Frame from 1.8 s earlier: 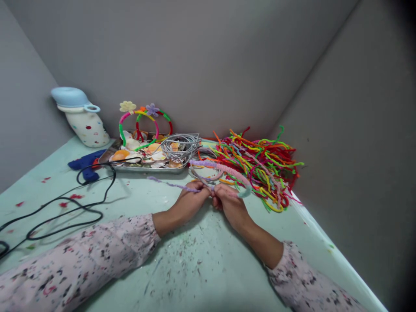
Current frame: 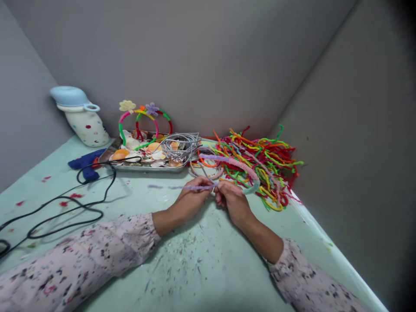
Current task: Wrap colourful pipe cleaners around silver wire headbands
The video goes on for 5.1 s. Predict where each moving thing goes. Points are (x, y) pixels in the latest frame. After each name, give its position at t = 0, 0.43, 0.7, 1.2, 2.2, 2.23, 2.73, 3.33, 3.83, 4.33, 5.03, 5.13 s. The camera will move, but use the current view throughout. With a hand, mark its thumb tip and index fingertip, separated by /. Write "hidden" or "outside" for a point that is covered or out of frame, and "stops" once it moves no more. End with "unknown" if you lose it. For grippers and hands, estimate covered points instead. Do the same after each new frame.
headband wrapped in pastel pipe cleaners: (234, 164) (232, 162) (232, 161) (228, 163) (219, 176) (219, 176) (220, 173) (217, 181) (218, 182) (214, 186) (223, 174) (221, 178)
lavender pipe cleaner: (182, 187) (183, 185) (186, 182) (203, 162) (198, 173) (198, 173) (192, 171) (186, 177) (198, 166) (196, 172) stops
left hand: (215, 189)/(214, 189) (218, 187)/(214, 189) (214, 187)/(212, 190) (214, 186)/(213, 190) (210, 190)/(209, 194) (209, 190)/(208, 194) (212, 188)/(210, 194) (206, 190)/(206, 195) (208, 189)/(205, 196) (205, 193)/(203, 197) (212, 185)/(208, 192) (210, 186)/(206, 194)
right hand: (219, 186)/(216, 193) (218, 186)/(215, 193) (218, 187)/(215, 194) (216, 188)/(214, 195) (214, 193)/(213, 201) (214, 193)/(213, 201) (215, 192)/(213, 200) (213, 195)/(212, 202) (213, 193)/(213, 202) (214, 197)/(214, 205) (214, 191)/(212, 198) (213, 192)/(212, 200)

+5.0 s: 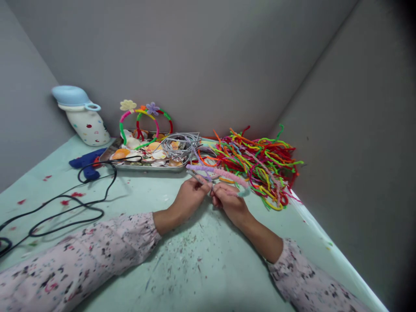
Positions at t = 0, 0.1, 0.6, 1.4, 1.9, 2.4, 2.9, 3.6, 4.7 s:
left hand: (212, 184)/(208, 191) (211, 186)/(207, 193) (210, 186)/(207, 191) (211, 188)/(214, 185) (209, 185)/(213, 185) unknown

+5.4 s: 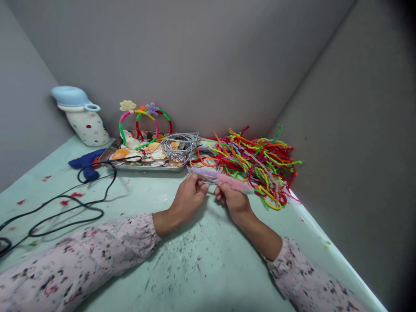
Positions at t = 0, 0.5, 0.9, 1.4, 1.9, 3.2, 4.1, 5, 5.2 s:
headband wrapped in pastel pipe cleaners: (225, 179) (253, 159) (238, 164) (223, 172) (222, 174) (233, 170) (209, 191) (226, 171) (233, 161)
lavender pipe cleaner: (198, 176) (198, 182) (184, 181) (180, 175) (185, 180) (181, 182) (179, 173) (183, 179) (193, 178)
left hand: (206, 185)/(206, 186) (218, 192)/(216, 197) (215, 189)/(215, 198) (211, 187)/(211, 203) (208, 187)/(208, 199) (212, 186)/(213, 194) (208, 189)/(203, 195) (212, 189)/(210, 196) (211, 189)/(212, 189)
right hand: (219, 183)/(216, 188) (225, 180)/(224, 185) (217, 187)/(215, 190) (211, 187)/(211, 197) (214, 188)/(212, 197) (216, 189)/(214, 196) (213, 191)/(212, 198) (216, 187)/(215, 197) (219, 186)/(215, 193)

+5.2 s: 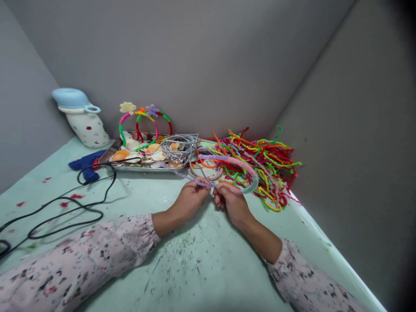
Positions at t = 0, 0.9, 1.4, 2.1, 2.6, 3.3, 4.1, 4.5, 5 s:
headband wrapped in pastel pipe cleaners: (233, 162) (231, 162) (227, 165) (219, 174) (222, 171) (217, 178) (215, 181) (215, 184) (214, 186)
lavender pipe cleaner: (193, 179) (189, 170) (201, 170) (198, 175) (195, 172) (197, 175) stops
left hand: (211, 190)/(212, 190) (212, 191)/(213, 191) (212, 189)/(211, 192) (209, 190)/(207, 195) (210, 189)/(209, 194) (208, 191)/(204, 195) (206, 189)/(200, 197) (205, 188)/(200, 197) (207, 188)/(203, 197)
right hand: (218, 188)/(215, 194) (217, 188)/(214, 195) (215, 189)/(214, 197) (215, 193)/(215, 203) (215, 194)/(213, 199) (214, 194)/(212, 202) stops

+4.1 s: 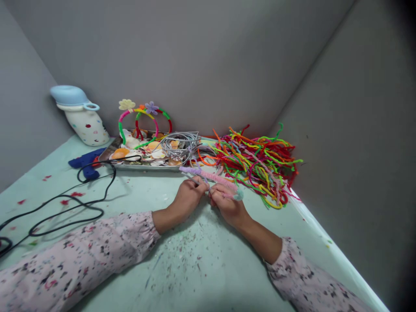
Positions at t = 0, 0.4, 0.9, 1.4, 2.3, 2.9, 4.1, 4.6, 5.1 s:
headband wrapped in pastel pipe cleaners: (215, 179) (215, 182) (214, 184) (213, 184) (222, 174) (221, 180) (219, 182) stops

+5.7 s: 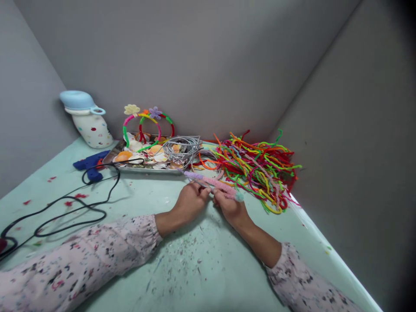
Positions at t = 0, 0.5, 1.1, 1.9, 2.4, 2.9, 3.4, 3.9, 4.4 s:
headband wrapped in pastel pipe cleaners: (217, 184) (217, 183) (216, 180) (256, 155) (236, 161) (231, 159) (223, 171) (218, 173) (216, 176)
lavender pipe cleaner: (196, 180) (197, 181) (197, 180) (205, 178) (187, 190) (186, 184) (188, 184) stops
left hand: (209, 189)/(210, 193) (209, 188)/(210, 193) (209, 188)/(208, 195) (218, 196)/(217, 200) (216, 194)/(214, 196) (212, 190)/(212, 198) (208, 191)/(205, 196) stops
right hand: (215, 193)/(216, 201) (215, 193)/(215, 200) (214, 190)/(213, 197) (230, 180)/(230, 186) (216, 188)/(216, 196) (215, 189)/(213, 197) (211, 189)/(211, 198) (211, 190)/(212, 200) (213, 192)/(213, 201)

